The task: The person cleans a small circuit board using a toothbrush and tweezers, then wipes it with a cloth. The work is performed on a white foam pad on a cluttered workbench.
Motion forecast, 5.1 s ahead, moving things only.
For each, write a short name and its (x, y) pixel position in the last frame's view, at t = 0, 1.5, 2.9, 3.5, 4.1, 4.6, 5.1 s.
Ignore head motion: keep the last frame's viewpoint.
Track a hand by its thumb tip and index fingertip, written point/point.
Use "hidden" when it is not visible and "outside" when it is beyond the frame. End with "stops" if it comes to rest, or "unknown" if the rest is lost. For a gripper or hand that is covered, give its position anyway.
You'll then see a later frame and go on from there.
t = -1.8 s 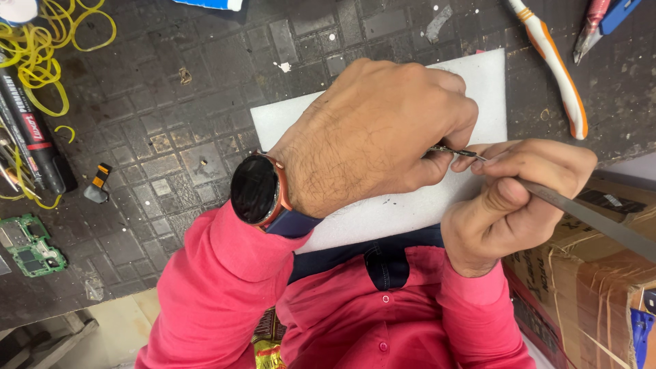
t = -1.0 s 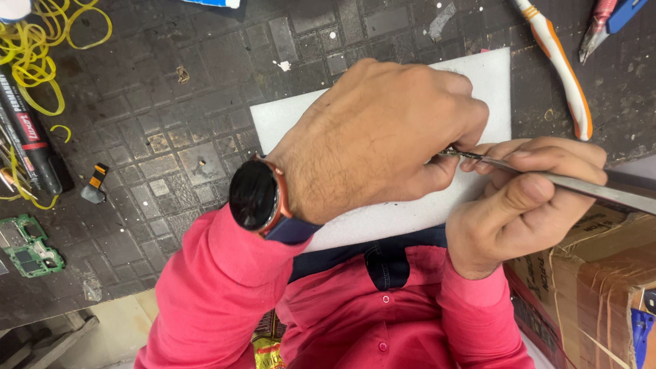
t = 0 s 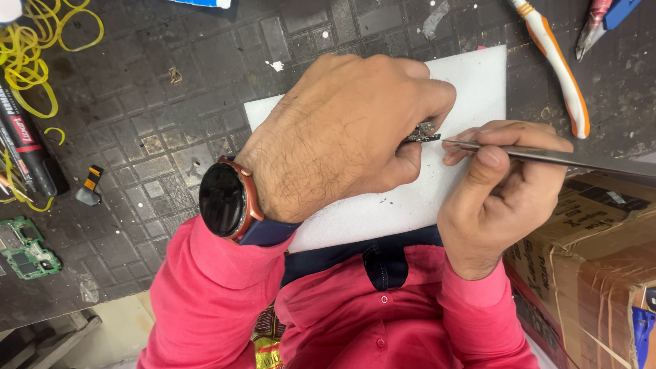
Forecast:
small black circuit board: (419, 133) (421, 133) (420, 137) (412, 137) (414, 137) (412, 147) (413, 156)
long metal tweezers: (554, 158) (545, 156) (542, 153) (543, 158) (541, 153) (567, 160) (565, 191)
left hand: (403, 150)/(417, 124) (403, 143)/(416, 122) (406, 146)/(415, 124) (401, 150)/(411, 127) (400, 146)/(412, 128) (416, 160)/(424, 136) (412, 171)/(418, 151)
right hand: (490, 144)/(494, 141) (477, 137)/(479, 137) (474, 132)/(468, 138) (483, 141)/(479, 141) (474, 135)/(470, 138) (528, 158)/(513, 150) (513, 190)/(507, 167)

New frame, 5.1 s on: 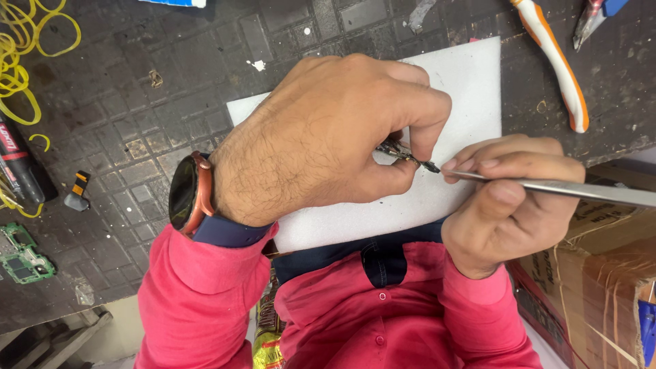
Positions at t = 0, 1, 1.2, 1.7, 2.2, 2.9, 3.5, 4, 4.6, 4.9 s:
small black circuit board: (402, 154) (405, 147) (403, 149) (407, 149) (410, 148) (412, 149) (395, 119) (376, 128) (378, 132) (380, 132)
long metal tweezers: (562, 189) (555, 202) (554, 202) (583, 189) (558, 197) (598, 183) (597, 145) (565, 146) (541, 152) (542, 152)
left hand: (402, 170)/(406, 149) (408, 157)/(408, 143) (408, 160)/(411, 145) (408, 158)/(407, 147) (411, 157)/(407, 143) (412, 162)/(412, 143) (397, 136)/(386, 83) (363, 120)/(373, 80) (368, 123)/(384, 79) (371, 124)/(387, 83)
right hand: (506, 188)/(502, 163) (467, 173)/(460, 156) (464, 170)/(456, 159) (550, 194)/(519, 167) (492, 184)/(484, 154) (545, 186)/(511, 163) (498, 133)/(478, 136) (471, 120)/(502, 120) (454, 133)/(483, 119) (456, 130)/(482, 123)

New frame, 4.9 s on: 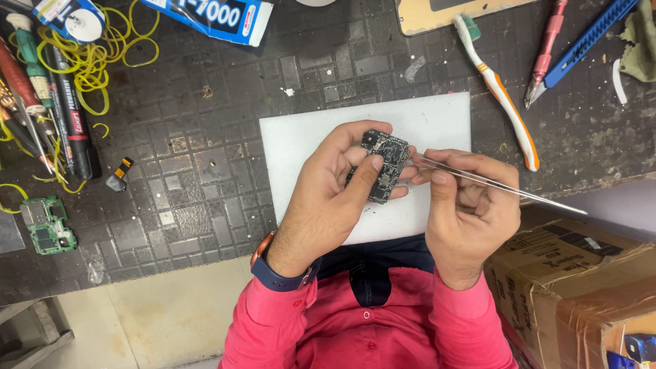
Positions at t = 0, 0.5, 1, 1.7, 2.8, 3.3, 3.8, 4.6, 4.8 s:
small black circuit board: (382, 165) (383, 166) (383, 167) (382, 166) (382, 165) (376, 164) (372, 161) stops
long metal tweezers: (500, 186) (499, 188) (497, 190) (500, 191) (501, 189) (503, 190) (525, 184) (475, 160) (480, 162)
left hand: (376, 158)/(389, 130) (378, 160)/(389, 132) (377, 160)/(388, 132) (376, 159)/(387, 131) (377, 159)/(386, 131) (376, 158)/(382, 132) (372, 157)/(385, 133) (367, 159)/(364, 126) (366, 162)/(367, 130)
right hand: (439, 167)/(457, 163) (438, 168)/(455, 165) (436, 168)/(453, 166) (436, 176)/(456, 169) (440, 173)/(462, 170) (445, 173)/(467, 174) (476, 173)/(490, 178) (435, 150)/(446, 146) (442, 150)/(450, 151)

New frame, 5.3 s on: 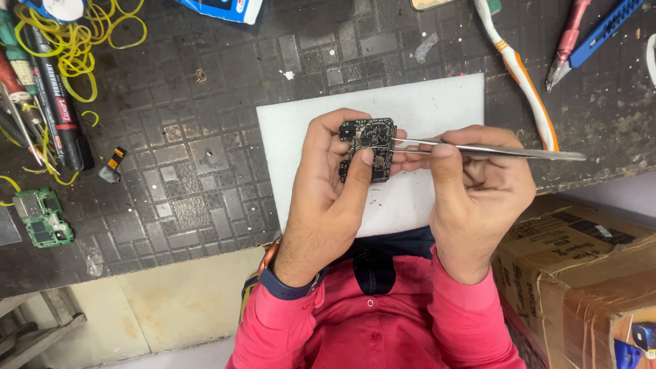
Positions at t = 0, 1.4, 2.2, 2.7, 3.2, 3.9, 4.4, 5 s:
small black circuit board: (368, 150) (368, 149) (372, 149) (374, 146) (373, 148) (374, 150) (373, 156) (403, 178)
long metal tweezers: (489, 151) (488, 154) (488, 176) (490, 176) (495, 161) (506, 156) (503, 141) (523, 180)
left hand: (368, 152)/(366, 116) (368, 151)/(364, 117) (375, 153)/(368, 118) (376, 151)/(370, 117) (374, 151)/(371, 117) (373, 150)/(370, 117) (373, 157)/(372, 125) (398, 187)/(404, 168)
right hand: (444, 142)/(451, 143) (432, 143)/(454, 145) (428, 148)/(458, 147) (428, 150)/(456, 149) (441, 147)/(459, 148) (461, 149)/(466, 143) (482, 144)/(464, 138) (490, 179)/(478, 170)

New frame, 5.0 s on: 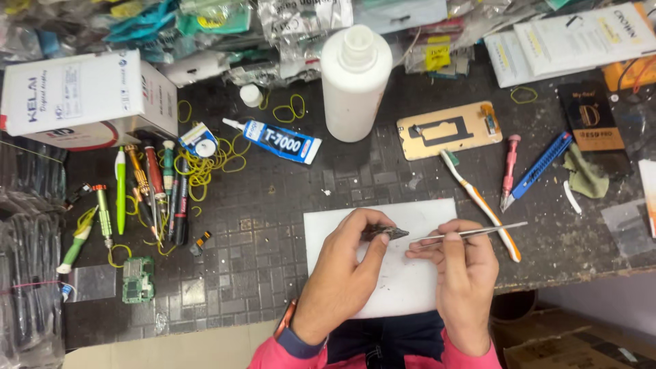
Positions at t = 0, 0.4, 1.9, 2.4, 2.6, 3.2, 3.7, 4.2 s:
small black circuit board: (383, 233) (402, 206) (394, 197) (392, 201) (391, 203) (392, 211) (399, 219) (400, 218)
long metal tweezers: (469, 233) (493, 231) (598, 139) (568, 145) (568, 145) (568, 145) (558, 151) (568, 244)
white and orange toothbrush: (479, 201) (479, 201) (479, 201) (479, 201) (479, 201) (480, 142) (474, 145) (474, 145)
left hand: (380, 239)/(384, 226) (405, 207)/(408, 189) (388, 215)/(409, 176) (391, 218)/(407, 177) (389, 216)/(403, 177) (392, 221)/(416, 202) (400, 229)/(421, 223) (403, 224)/(425, 218)
right hand: (450, 234)/(442, 228) (466, 228)/(462, 219) (573, 176)/(586, 165) (521, 198)/(541, 188) (489, 201)/(508, 191) (514, 198)/(525, 190) (572, 191)/(573, 177) (549, 247)/(554, 246)

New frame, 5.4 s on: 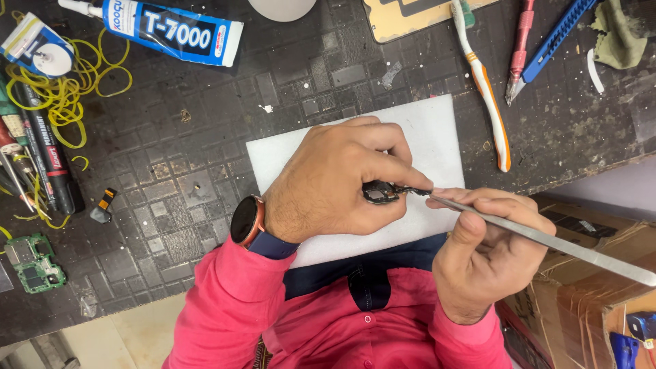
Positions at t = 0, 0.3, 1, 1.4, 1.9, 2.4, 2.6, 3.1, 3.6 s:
small black circuit board: (394, 191) (414, 183) (399, 180) (403, 178) (396, 182) stops
long metal tweezers: (541, 238) (529, 229) (528, 221) (523, 221) (513, 212) (509, 218) (500, 215) (514, 219) (508, 217)
left hand: (398, 200)/(424, 188) (397, 189)/(420, 181) (397, 192)/(414, 179) (404, 189)/(414, 178) (400, 192)/(406, 183) stops
right hand: (463, 212)/(492, 206) (461, 207)/(486, 201) (460, 203)/(483, 196) (462, 200)/(484, 195) (455, 198)/(475, 191) (449, 197)/(468, 185) (440, 192)/(456, 183) (451, 196)/(466, 188) (445, 196)/(460, 185)

